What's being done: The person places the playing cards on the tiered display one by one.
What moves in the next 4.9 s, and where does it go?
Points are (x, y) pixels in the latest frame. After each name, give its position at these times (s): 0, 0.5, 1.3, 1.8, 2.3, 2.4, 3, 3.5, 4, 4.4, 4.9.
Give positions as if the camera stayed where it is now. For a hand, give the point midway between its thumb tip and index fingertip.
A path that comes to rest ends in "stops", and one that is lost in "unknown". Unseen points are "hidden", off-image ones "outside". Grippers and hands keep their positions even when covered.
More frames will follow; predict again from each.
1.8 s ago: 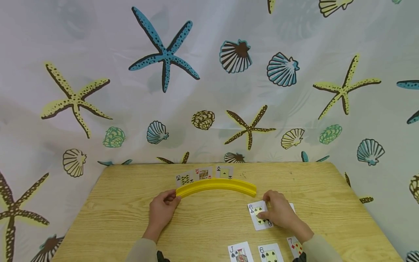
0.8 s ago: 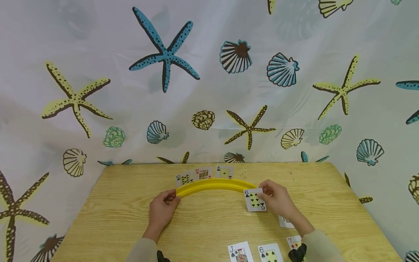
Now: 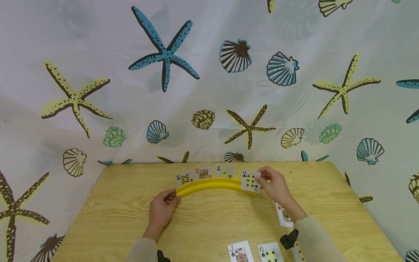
right hand: (240, 171) (239, 167) (237, 167) (236, 169) (236, 169) (236, 169) (238, 171) (240, 185) (232, 207) (229, 225) (228, 235)

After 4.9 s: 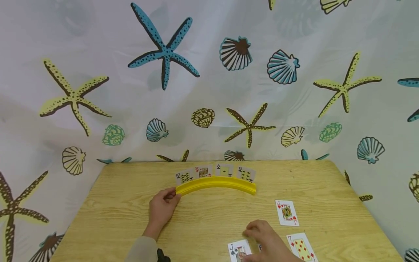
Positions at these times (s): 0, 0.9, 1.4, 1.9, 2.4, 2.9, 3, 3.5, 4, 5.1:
jack of spades playing card: (241, 255) (241, 251) (241, 251) (242, 248) (237, 240) (229, 226) (227, 222) (217, 206) (209, 195) (193, 182)
right hand: (228, 234) (228, 234) (228, 235) (230, 229) (228, 216) (219, 206) (217, 203) (209, 190) (203, 181) (189, 171)

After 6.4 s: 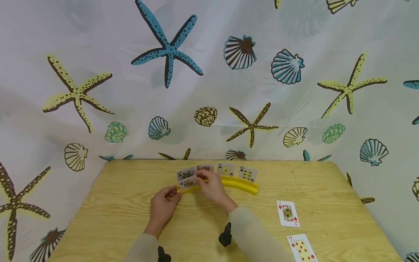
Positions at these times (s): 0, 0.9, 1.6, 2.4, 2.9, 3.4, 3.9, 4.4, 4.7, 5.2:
right hand: (185, 172) (187, 171) (206, 179) (254, 185) (268, 190) (271, 197) (271, 199) (270, 199) (271, 198) (269, 190)

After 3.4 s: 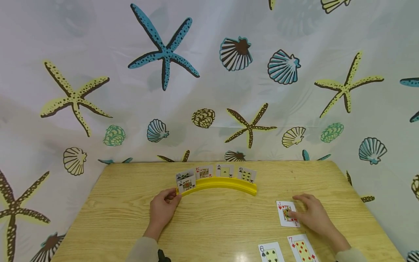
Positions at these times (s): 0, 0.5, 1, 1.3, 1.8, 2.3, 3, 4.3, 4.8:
jack of hearts playing card: (288, 214) (287, 214) (287, 213) (287, 214) (283, 209) (270, 199) (252, 192) (223, 181) (215, 180)
right hand: (270, 197) (271, 199) (270, 199) (270, 199) (268, 190) (258, 184) (242, 180) (215, 172) (209, 171)

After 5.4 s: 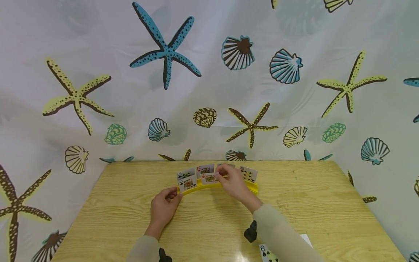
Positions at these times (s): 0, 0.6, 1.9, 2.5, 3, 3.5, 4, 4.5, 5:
right hand: (204, 170) (201, 171) (202, 171) (215, 178) (234, 188) (247, 205) (254, 224) (256, 235) (257, 237)

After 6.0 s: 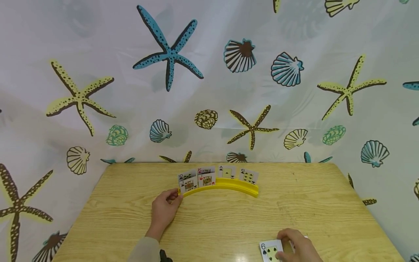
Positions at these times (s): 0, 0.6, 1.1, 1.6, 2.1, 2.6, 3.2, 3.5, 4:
six of spades playing card: (272, 254) (268, 243) (255, 217) (242, 200) (234, 190) (231, 182) (229, 182) stops
right hand: (257, 235) (255, 221) (244, 203) (232, 189) (225, 181) (223, 176) (220, 174) stops

